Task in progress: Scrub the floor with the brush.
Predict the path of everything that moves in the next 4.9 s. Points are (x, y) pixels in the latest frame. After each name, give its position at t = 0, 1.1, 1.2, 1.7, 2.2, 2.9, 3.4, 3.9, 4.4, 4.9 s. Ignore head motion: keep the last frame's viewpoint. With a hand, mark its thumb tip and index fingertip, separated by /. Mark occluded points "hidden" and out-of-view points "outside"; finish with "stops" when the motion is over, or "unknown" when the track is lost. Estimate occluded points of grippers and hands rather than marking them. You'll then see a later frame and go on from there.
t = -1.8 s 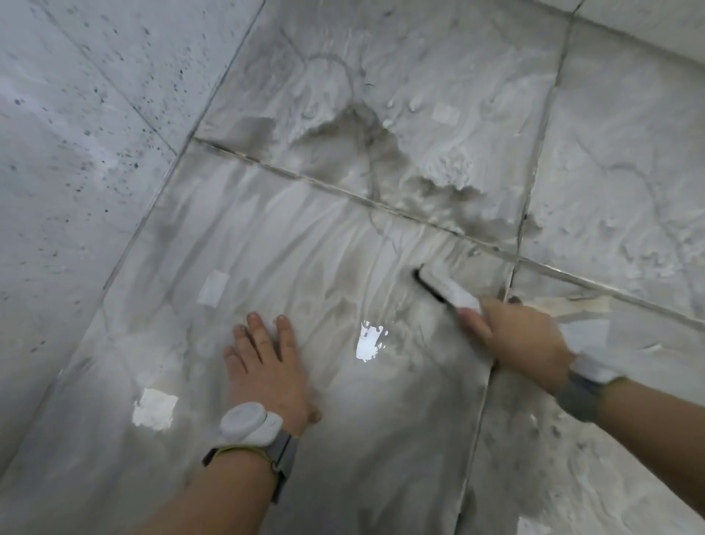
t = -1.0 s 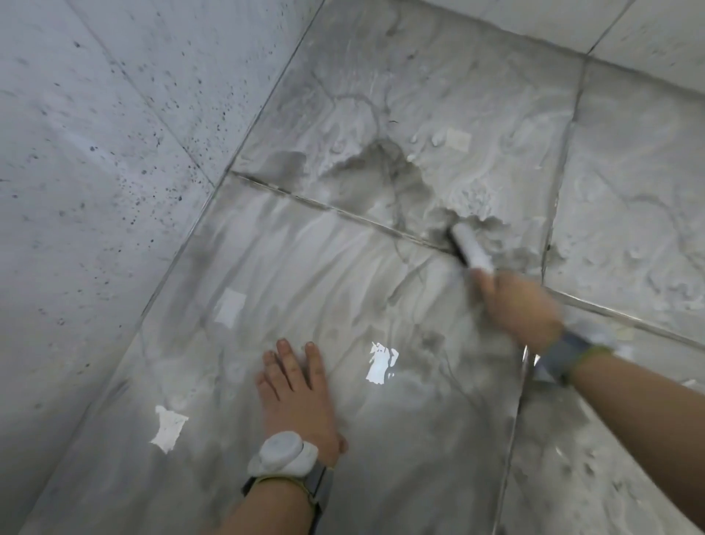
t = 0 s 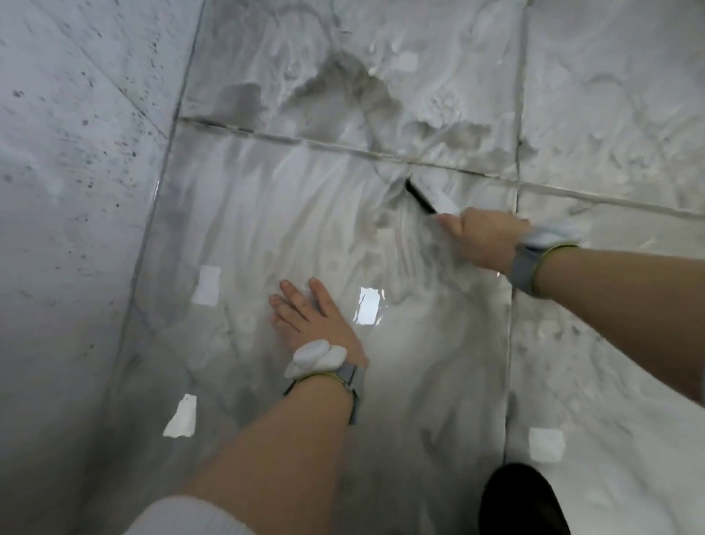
white scrub brush with black bristles: (433, 199) (480, 472) (517, 404) (526, 321) (493, 290) (498, 244) (507, 220) (527, 188) (462, 380) (534, 181)
left hand: (352, 336)/(305, 281) (372, 365)/(313, 281) (371, 364)/(313, 279) (373, 355)/(310, 277) (382, 352)/(305, 278) stops
right hand: (445, 219)/(461, 223) (468, 501)/outside (495, 429)/(494, 442) (524, 340)/(529, 369) (486, 317)/(498, 348) (492, 264)/(498, 283) (503, 244)/(503, 259) (524, 216)/(520, 223) (492, 379)/(508, 367) (544, 213)/(545, 212)

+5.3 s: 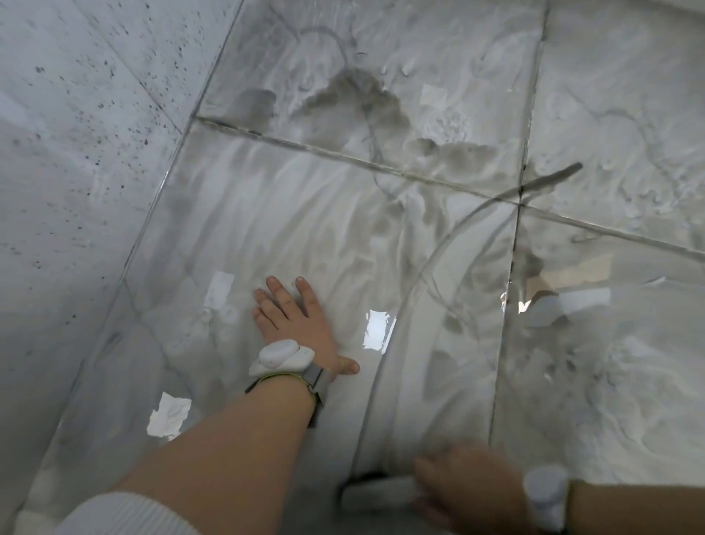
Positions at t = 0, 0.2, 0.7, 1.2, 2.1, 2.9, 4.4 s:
white scrub brush with black bristles: (380, 492) (411, 414) (486, 222) (535, 220) outside (525, 483) outside
left hand: (364, 360)/(293, 276) (362, 359)/(293, 275) (366, 359)/(293, 275) (368, 360)/(295, 274) (365, 365)/(299, 279) (430, 395)/(407, 346) (431, 414)/(412, 346)
right hand: (429, 512)/(441, 482) (438, 512)/(442, 486) (492, 249)/(512, 270) (544, 236)/(558, 264) outside/(551, 517) (563, 526)/(538, 464) outside

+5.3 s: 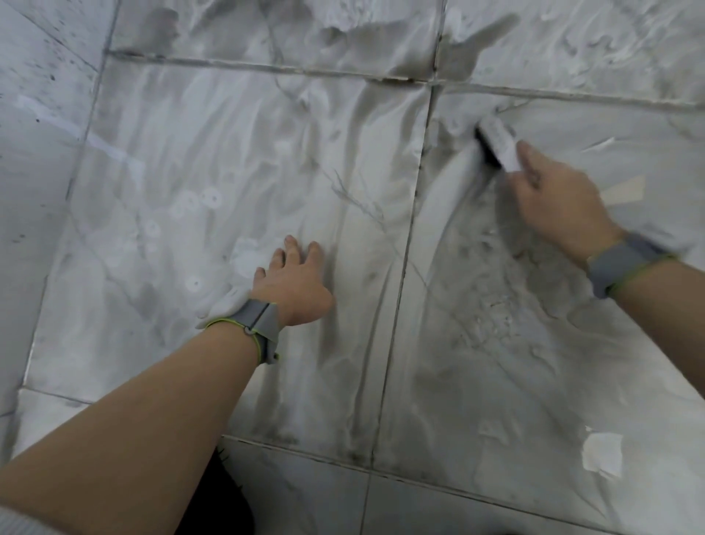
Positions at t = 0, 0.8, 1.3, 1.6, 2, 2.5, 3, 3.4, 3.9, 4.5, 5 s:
white scrub brush with black bristles: (499, 145) (484, 279) (424, 353) (418, 343) (451, 268) (507, 242) (586, 324) outside (676, 430) outside outside
left hand: (312, 288)/(312, 244) (372, 307)/(311, 238) (371, 306)/(311, 239) (369, 308)/(309, 239) (372, 308)/(310, 239) (368, 308)/(311, 240) (366, 307)/(304, 240) (365, 309)/(309, 239) (367, 314)/(312, 239) (365, 313)/(310, 238) (345, 277)/(298, 221)
right hand: (507, 180)/(513, 148) (509, 314)/(510, 267) (464, 372)/(441, 333) (454, 366)/(430, 326) (477, 298)/(460, 260) (518, 277)/(524, 234) (580, 367)/(601, 330) outside (682, 481)/outside outside outside

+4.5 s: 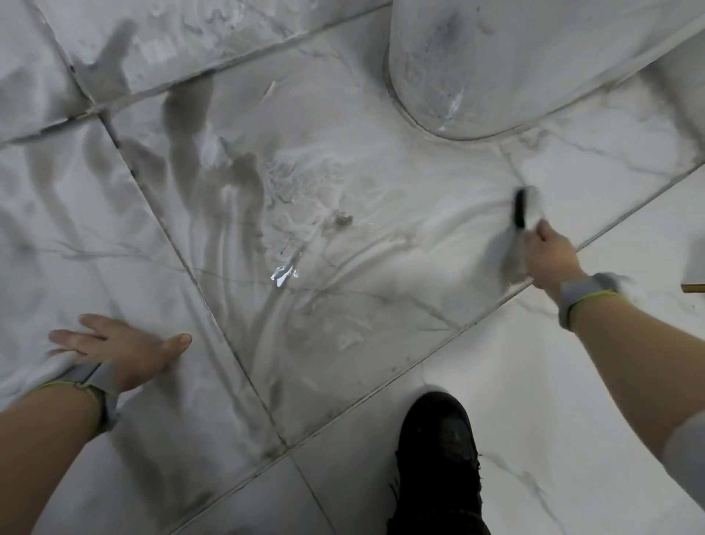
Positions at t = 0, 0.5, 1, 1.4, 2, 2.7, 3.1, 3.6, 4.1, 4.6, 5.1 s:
white scrub brush with black bristles: (528, 210) (498, 295) (440, 333) (456, 296) (391, 322) (303, 372) (278, 398) (300, 345) (286, 344) (266, 373) (362, 202)
left hand: (191, 338)/(81, 317) (171, 324)/(88, 312) (190, 332)/(85, 314) (190, 335)/(90, 311) (188, 338)/(76, 315) (195, 333)/(75, 316) (195, 333)/(78, 316) (193, 334)/(79, 317) (193, 333)/(79, 317) (193, 332)/(78, 314) (196, 340)/(76, 319)
right hand: (517, 235)/(523, 239) (509, 325)/(522, 301) (458, 364)/(467, 327) (468, 337)/(476, 302) (411, 356)/(415, 315) (335, 389)/(321, 346) (304, 425)/(292, 375) (315, 382)/(316, 333) (300, 374)/(301, 326) (288, 394)/(281, 353) (377, 226)/(380, 194)

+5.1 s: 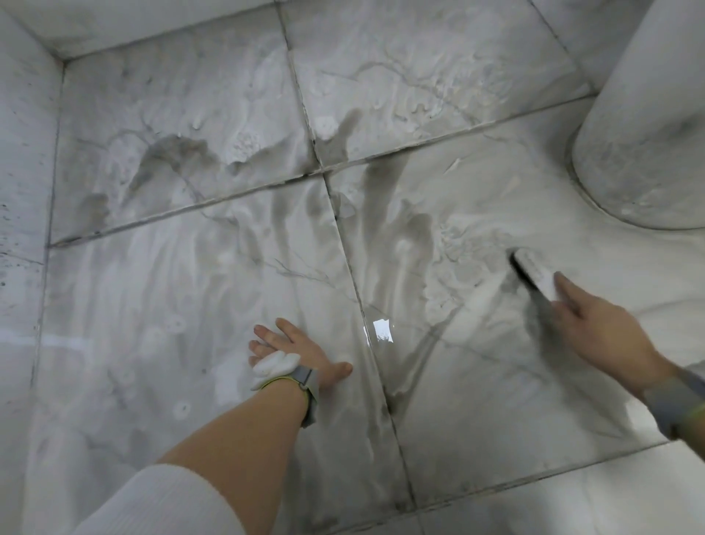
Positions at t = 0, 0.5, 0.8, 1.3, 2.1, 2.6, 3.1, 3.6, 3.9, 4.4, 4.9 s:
white scrub brush with black bristles: (535, 274) (443, 366) (428, 337) (487, 242) (417, 390) (455, 246) (523, 218) (559, 220) (501, 304) (506, 304) (533, 300)
left hand: (350, 365)/(272, 320) (348, 364)/(271, 321) (350, 362)/(270, 322) (349, 358)/(272, 319) (351, 359)/(273, 319) (351, 359)/(273, 318) (351, 358)/(274, 318) (352, 355)/(284, 318) (411, 337)/(391, 353) (432, 352)/(410, 366) (443, 368)/(416, 366)
right hand: (551, 301)/(556, 270) (478, 386)/(463, 341) (463, 370)/(439, 321) (508, 266)/(499, 236) (462, 404)/(428, 375) (473, 273)/(461, 242) (539, 245)/(538, 218) (575, 243)/(576, 219) (527, 326)/(517, 287) (537, 323)/(526, 288) (566, 320)/(554, 290)

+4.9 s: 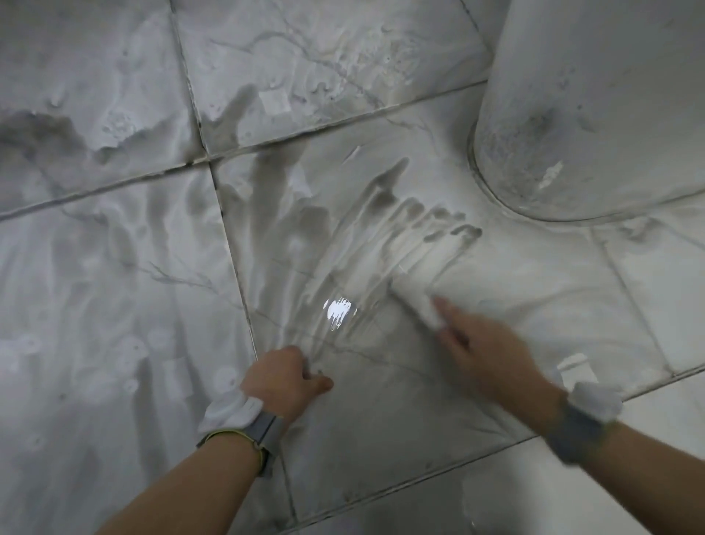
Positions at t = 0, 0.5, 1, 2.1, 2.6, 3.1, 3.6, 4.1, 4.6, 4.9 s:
white scrub brush with black bristles: (418, 302) (468, 274) (466, 272) (432, 352) (412, 397) (511, 358) (518, 304) (494, 263) (497, 234) (422, 194)
right hand: (444, 323)/(439, 290) (485, 307)/(490, 274) (487, 302)/(490, 270) (460, 384)/(453, 341) (445, 429)/(432, 381) (528, 399)/(532, 359) (534, 341)/(543, 307) (515, 292)/(518, 260) (515, 261)/(521, 232) (441, 216)/(443, 187)

